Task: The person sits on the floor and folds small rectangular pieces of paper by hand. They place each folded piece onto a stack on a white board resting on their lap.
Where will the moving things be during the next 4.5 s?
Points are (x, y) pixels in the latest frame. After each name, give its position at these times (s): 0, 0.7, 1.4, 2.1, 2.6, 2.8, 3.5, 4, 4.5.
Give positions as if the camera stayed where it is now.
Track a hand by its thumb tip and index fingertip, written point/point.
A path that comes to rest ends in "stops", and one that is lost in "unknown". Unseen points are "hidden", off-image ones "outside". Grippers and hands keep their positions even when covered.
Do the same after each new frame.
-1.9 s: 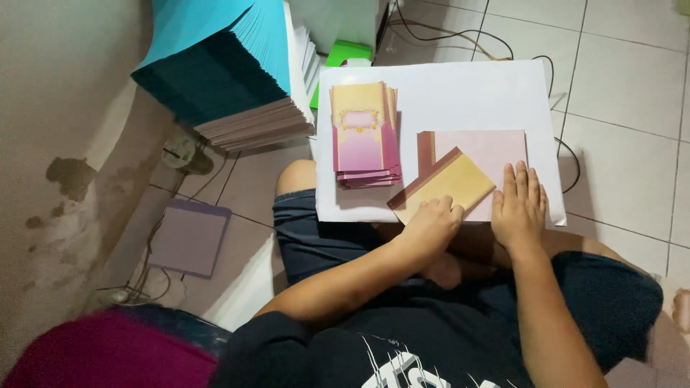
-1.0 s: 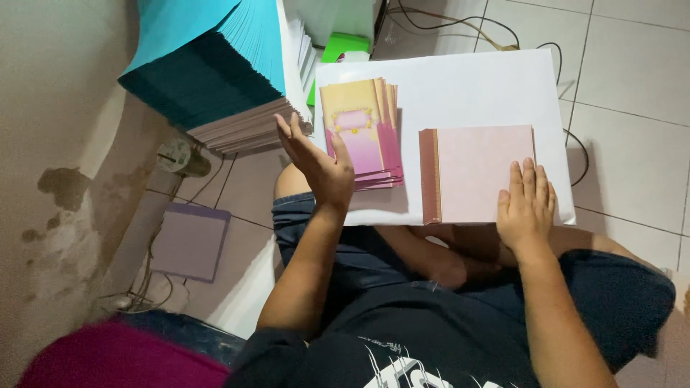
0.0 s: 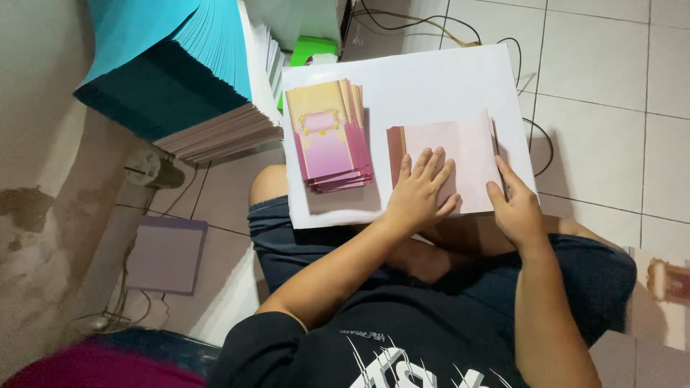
yellow and pink paper card: (448, 166) (425, 167) (424, 166) (427, 166) (428, 170) (433, 186) (344, 121) (329, 128) (329, 128)
yellow and pink paper card: hidden (460, 149) (460, 149) (460, 149) (460, 149) (460, 149) (460, 149) (460, 149) (458, 164)
left hand: (458, 198)/(453, 162) (437, 177)/(430, 153) (434, 188)/(440, 172) (431, 184)/(430, 151) (434, 192)/(455, 155) (435, 209)/(462, 191) (321, 136)/(322, 147) (426, 173)/(428, 146) (457, 196)/(452, 161)
right hand: (492, 184)/(498, 159) (457, 198)/(451, 176) (452, 184)/(445, 157) (436, 147)/(436, 118) (467, 185)/(464, 160) (484, 186)/(489, 160) (486, 186)/(494, 157) (474, 187)/(493, 161) (497, 176)/(512, 154)

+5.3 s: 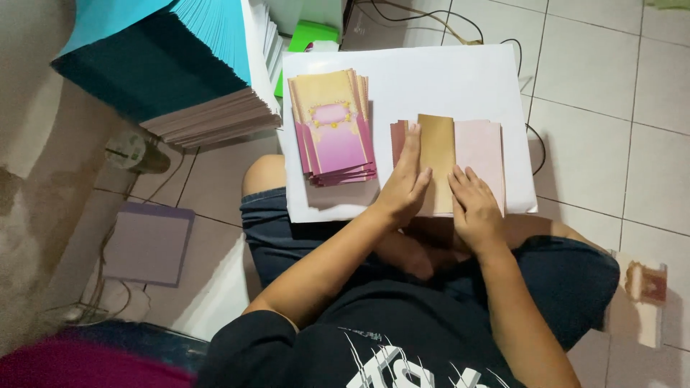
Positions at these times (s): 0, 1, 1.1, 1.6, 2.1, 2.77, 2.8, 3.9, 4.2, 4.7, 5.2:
yellow and pink paper card: (436, 165) (428, 165) (429, 166) (433, 176) (415, 189) (329, 123) stops
yellow and pink paper card: (479, 154) (479, 154) (479, 154) (479, 154) (479, 154) (479, 154) (479, 154) (455, 169) (451, 167) (437, 166) (425, 164)
left hand: (428, 170)/(420, 127) (440, 184)/(439, 151) (440, 183)/(438, 151) (449, 205)/(466, 185) (430, 221)/(424, 211) (308, 140)/(288, 119) (309, 141)/(280, 112) (454, 193)/(457, 164) (453, 192)/(456, 164) (428, 170)/(426, 130) (442, 184)/(442, 152)
right hand: (454, 196)/(446, 176) (455, 165)/(445, 139) (454, 146)/(443, 120) (475, 190)/(477, 163) (474, 188)/(479, 160) (476, 190)/(480, 161) (475, 190)/(479, 162) (504, 181)/(510, 166) (502, 181)/(507, 168) (458, 197)/(451, 178) (454, 155)/(446, 129)

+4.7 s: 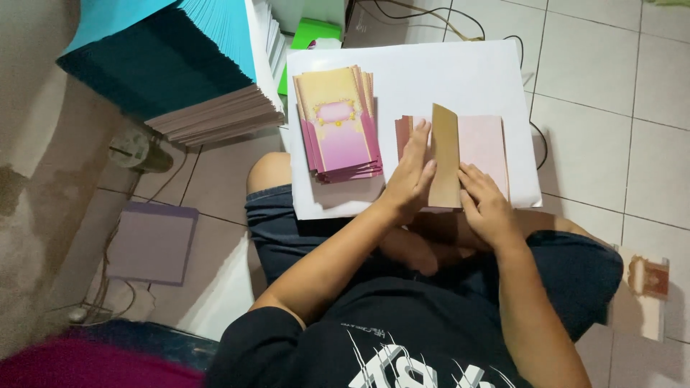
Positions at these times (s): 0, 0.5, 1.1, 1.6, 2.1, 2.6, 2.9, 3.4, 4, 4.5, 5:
yellow and pink paper card: (444, 158) (431, 159) (433, 160) (432, 161) (424, 178) (348, 109) (326, 113) (334, 113) stops
stack of unfolded pale pink sheets: (452, 163) (452, 163) (452, 163) (452, 163) (452, 163) (452, 163) (452, 163) (452, 163) (448, 172) (458, 165) (483, 157)
yellow and pink paper card: (482, 149) (482, 149) (482, 149) (482, 149) (482, 149) (482, 149) (482, 149) (482, 149) (486, 161) (493, 161) (522, 159)
left hand: (434, 163)/(431, 124) (446, 179)/(446, 146) (445, 174)/(441, 142) (448, 188)/(461, 152) (440, 204)/(437, 196) (328, 124)/(307, 98) (320, 135)/(310, 115) (452, 178)/(458, 154) (439, 180)/(425, 153) (433, 176)/(418, 136) (436, 156)/(423, 128)
right hand: (462, 191)/(456, 172) (458, 150)/(449, 124) (459, 170)/(449, 141) (480, 185)/(484, 158) (481, 180)/(486, 153) (485, 182)/(489, 152) (484, 182)/(489, 153) (483, 173)/(510, 154) (479, 200)/(500, 183) (492, 179)/(495, 168) (510, 188)/(523, 175)

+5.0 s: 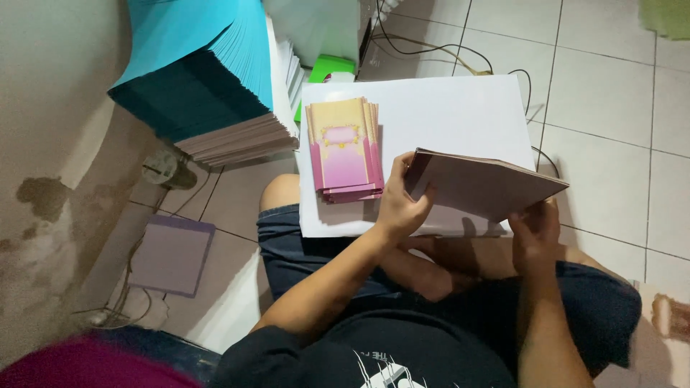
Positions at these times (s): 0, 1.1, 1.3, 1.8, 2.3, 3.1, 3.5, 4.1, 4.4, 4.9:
stack of unfolded pale pink sheets: (483, 185) (466, 173) (453, 175) (452, 182) stops
yellow and pink paper card: (483, 188) (467, 173) (454, 173) (450, 178) (430, 179) (429, 182) (426, 193) (373, 151) (347, 147) (347, 147)
left hand: (433, 183)/(422, 157) (413, 175)/(406, 146) (449, 190)/(457, 166) (456, 200)/(456, 172) (435, 187)/(429, 148) (445, 198)/(443, 166) (455, 236)/(454, 212) (354, 148)/(347, 144) (328, 152)/(305, 126) (452, 203)/(458, 175)
right hand: (512, 216)/(526, 204) (497, 178)/(499, 176) (490, 172)/(489, 169) (486, 191)/(502, 171) (455, 211)/(451, 184) (459, 229)/(452, 198) (484, 201)/(481, 180) (470, 205)/(474, 184) (467, 206)/(475, 185) (476, 205)/(496, 184)

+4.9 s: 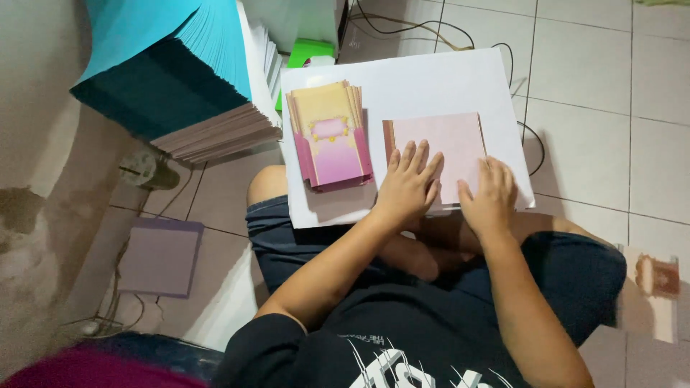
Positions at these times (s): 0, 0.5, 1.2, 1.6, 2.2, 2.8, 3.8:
yellow and pink paper card: (437, 161) (430, 159) (408, 158) (411, 157) (408, 192) (326, 130) (320, 129)
yellow and pink paper card: hidden (445, 145) (445, 145) (445, 145) (445, 145) (445, 145) (433, 158)
left hand: (437, 183)/(441, 155) (433, 188)/(438, 161) (426, 181)/(425, 149) (427, 179)/(422, 147) (426, 229)/(442, 200) (310, 129)/(294, 116) (445, 184)/(437, 148)
right hand: (461, 183)/(479, 161) (457, 211)/(441, 165) (437, 176)/(431, 150) (432, 186)/(432, 154) (452, 188)/(468, 163) (456, 188)/(466, 164) (472, 180)/(491, 161)

